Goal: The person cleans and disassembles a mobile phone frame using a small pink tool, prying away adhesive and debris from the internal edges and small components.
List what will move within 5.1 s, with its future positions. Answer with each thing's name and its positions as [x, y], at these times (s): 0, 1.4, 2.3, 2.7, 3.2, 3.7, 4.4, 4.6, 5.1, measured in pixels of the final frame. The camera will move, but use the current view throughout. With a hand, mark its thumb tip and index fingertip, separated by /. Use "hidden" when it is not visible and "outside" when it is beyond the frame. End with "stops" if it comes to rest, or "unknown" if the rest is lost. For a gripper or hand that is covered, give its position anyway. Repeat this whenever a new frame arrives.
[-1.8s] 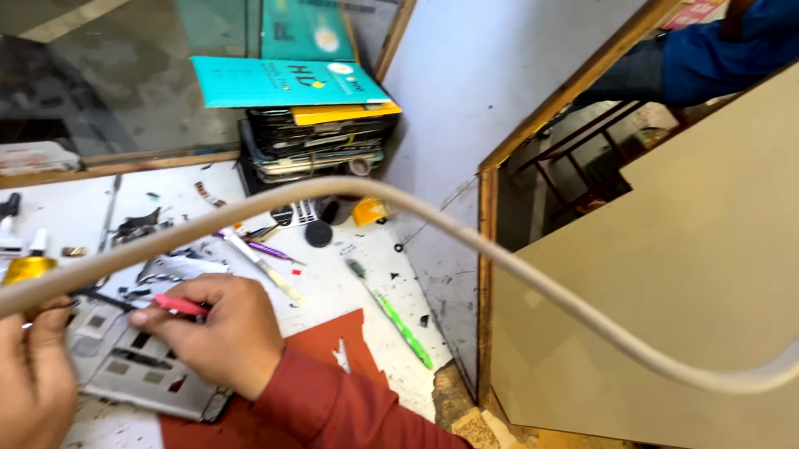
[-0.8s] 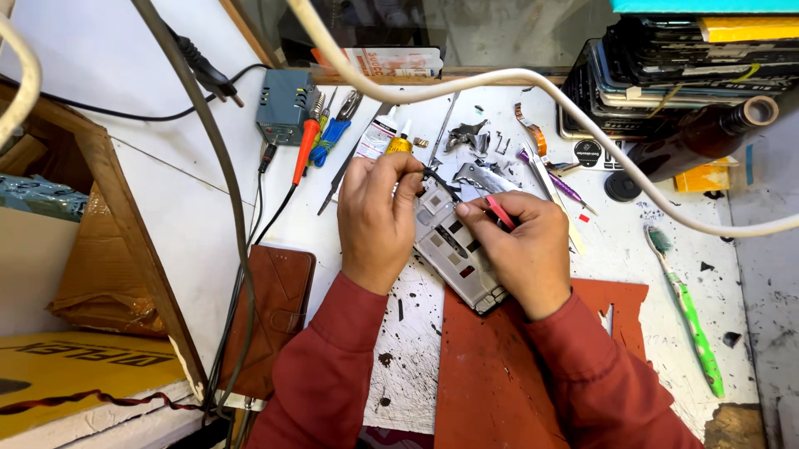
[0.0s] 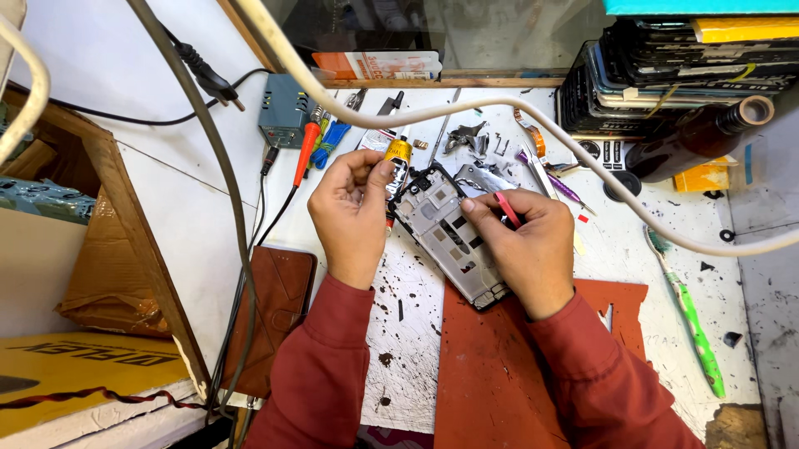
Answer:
grey and black phone frame: [453, 237] [457, 243] [459, 248] stops
small pink pry tool: [507, 210] [480, 201] [479, 204] [480, 204] [480, 206] [482, 205] [485, 210] stops
left hand: [385, 162]/[379, 157] [447, 202]/[441, 169] [452, 210]/[448, 175] stops
right hand: [468, 205]/[469, 206] [469, 204]/[479, 170] [469, 205]/[478, 182] [471, 206]/[479, 183] [472, 207]/[480, 184] [473, 207]/[481, 187] [474, 205]/[481, 192] stops

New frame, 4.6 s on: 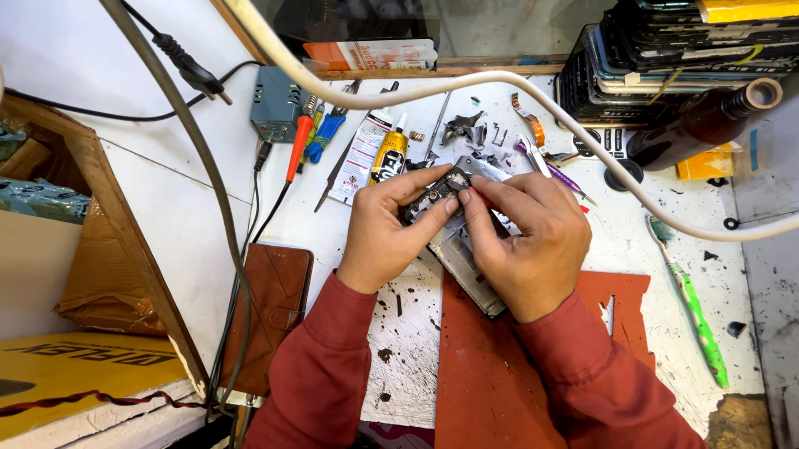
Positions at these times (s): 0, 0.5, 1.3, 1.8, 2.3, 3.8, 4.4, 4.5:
small pink pry tool: [483, 200] [484, 202] hidden hidden hidden [502, 206] [496, 212] [496, 212]
left hand: [452, 205]/[447, 168] [453, 205]/[448, 169] [455, 208]/[453, 170] [455, 207]/[452, 170] [457, 207]/[454, 170] [438, 185]/[436, 165] [432, 181]/[429, 177] [432, 180]/[430, 177]
right hand: [472, 195]/[477, 182] [471, 196]/[477, 185] [475, 194]/[481, 183] [476, 197]/[481, 185] [475, 195]/[483, 186] [461, 210]/[475, 205] [457, 213]/[464, 214] [457, 212]/[464, 213]

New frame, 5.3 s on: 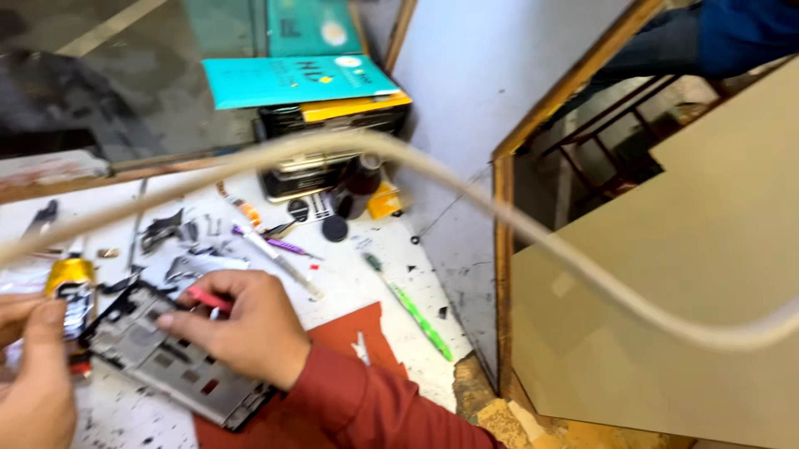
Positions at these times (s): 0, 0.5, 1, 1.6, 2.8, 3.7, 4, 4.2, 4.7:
grey and black phone frame: [178, 355] [183, 342] [162, 365] [155, 338] [155, 347] stops
small pink pry tool: [210, 299] [220, 290] [187, 302] hidden hidden hidden hidden hidden hidden
left hand: [55, 310]/[53, 321] [82, 307]/[71, 307] [123, 327]/[104, 290] [129, 318]/[106, 282] [115, 323]/[138, 297] [121, 326]/[142, 295] stops
right hand: [167, 323]/[192, 316] [172, 313]/[199, 311] [146, 322]/[167, 303] [158, 309]/[158, 297] [152, 324]/[150, 307] [151, 323]/[161, 314] [160, 312]/[176, 308] [160, 319]/[172, 312] [159, 326]/[166, 315]

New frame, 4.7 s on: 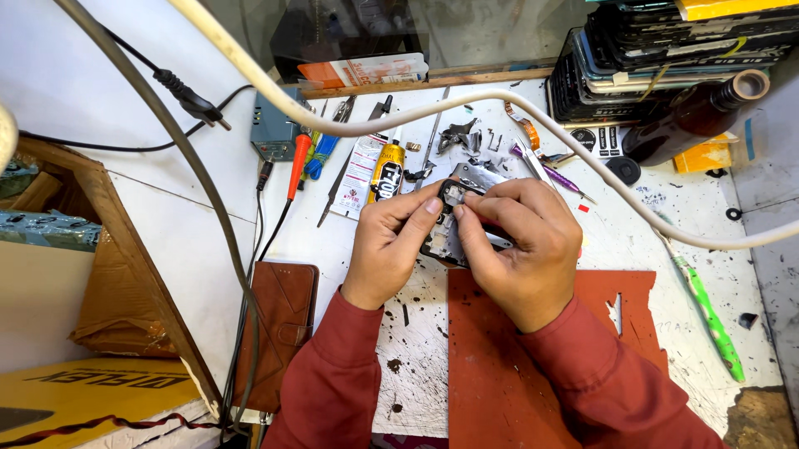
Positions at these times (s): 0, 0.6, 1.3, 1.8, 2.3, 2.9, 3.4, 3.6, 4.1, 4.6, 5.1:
grey and black phone frame: [457, 232] [456, 233] [460, 230] [467, 227] [464, 227] [463, 227] [463, 228] [463, 228] [463, 229] [464, 227] [476, 227]
right hand: [465, 211]/[473, 203] [464, 212]/[461, 194] [471, 207]/[464, 182] [476, 205]/[479, 194] [473, 206]/[475, 194] [473, 206]/[475, 194] [472, 214]/[454, 186] [471, 214]/[454, 186] [472, 209]/[457, 184] [473, 202]/[460, 177] [504, 181]/[509, 141]

